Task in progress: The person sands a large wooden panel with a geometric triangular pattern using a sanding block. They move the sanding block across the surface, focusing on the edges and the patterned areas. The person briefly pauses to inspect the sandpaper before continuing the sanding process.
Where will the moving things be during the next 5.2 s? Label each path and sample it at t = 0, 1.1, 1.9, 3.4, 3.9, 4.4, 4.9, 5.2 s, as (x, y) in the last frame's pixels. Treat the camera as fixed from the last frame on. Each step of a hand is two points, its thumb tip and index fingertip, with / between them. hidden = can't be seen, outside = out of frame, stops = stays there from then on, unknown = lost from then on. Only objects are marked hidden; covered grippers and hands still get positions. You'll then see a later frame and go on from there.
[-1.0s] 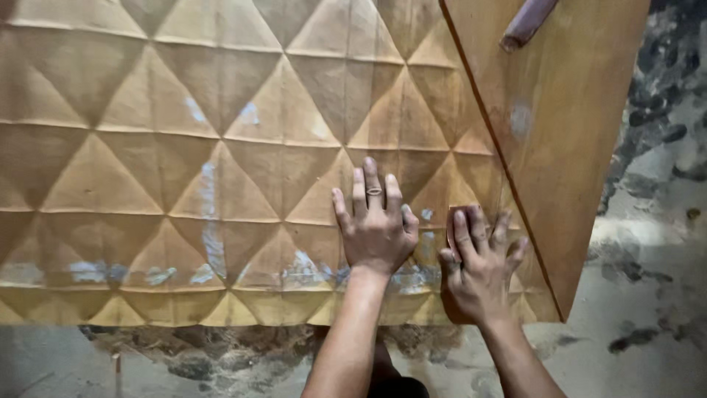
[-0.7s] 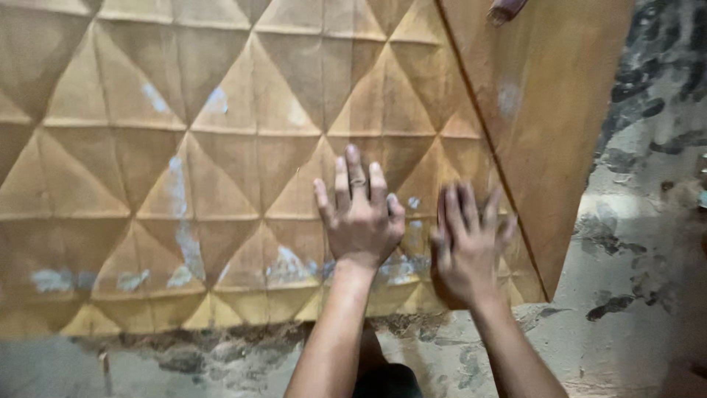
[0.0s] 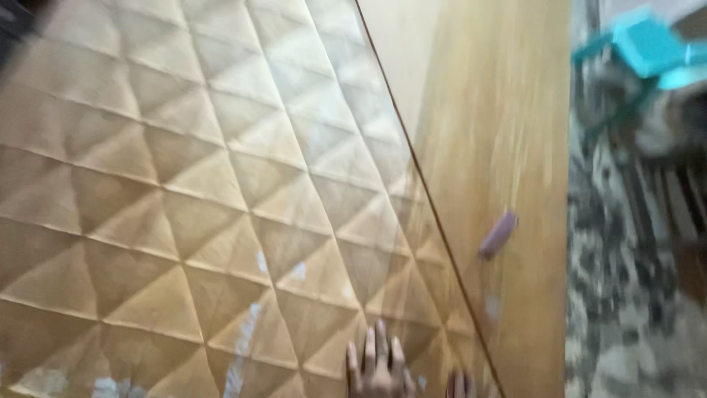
reddish-brown sandpaper block: (456, 386) outside outside (496, 372) (500, 353) (503, 332) (493, 370) (482, 341)
left hand: (403, 367)/(391, 340) (410, 349)/(405, 323) (439, 385)/(439, 374) (278, 335)/(267, 322) (276, 334)/(265, 327) (280, 338)/(267, 329) (279, 332)/(269, 326) (286, 331)/(272, 323)
right hand: (381, 369)/(383, 344) outside outside (482, 356)/(494, 366) (485, 341)/(499, 354) (488, 328)/(500, 337) (484, 353)/(494, 360) (468, 338)/(481, 349)

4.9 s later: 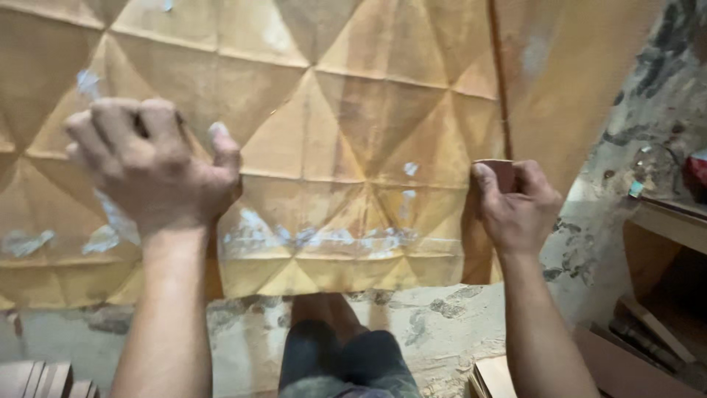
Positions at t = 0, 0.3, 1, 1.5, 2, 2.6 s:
reddish-brown sandpaper block: (498, 176) (495, 142) (443, 126) (455, 146) (452, 181) (452, 143)
left hand: (189, 145)/(165, 137) (199, 144)/(166, 132) (201, 145)/(166, 131) (202, 148)/(166, 126) stops
right hand: (490, 157)/(502, 165) (475, 140)/(491, 153) (435, 136)/(444, 108) (458, 149)/(454, 134) (446, 176)/(448, 161) (459, 150)/(455, 140)

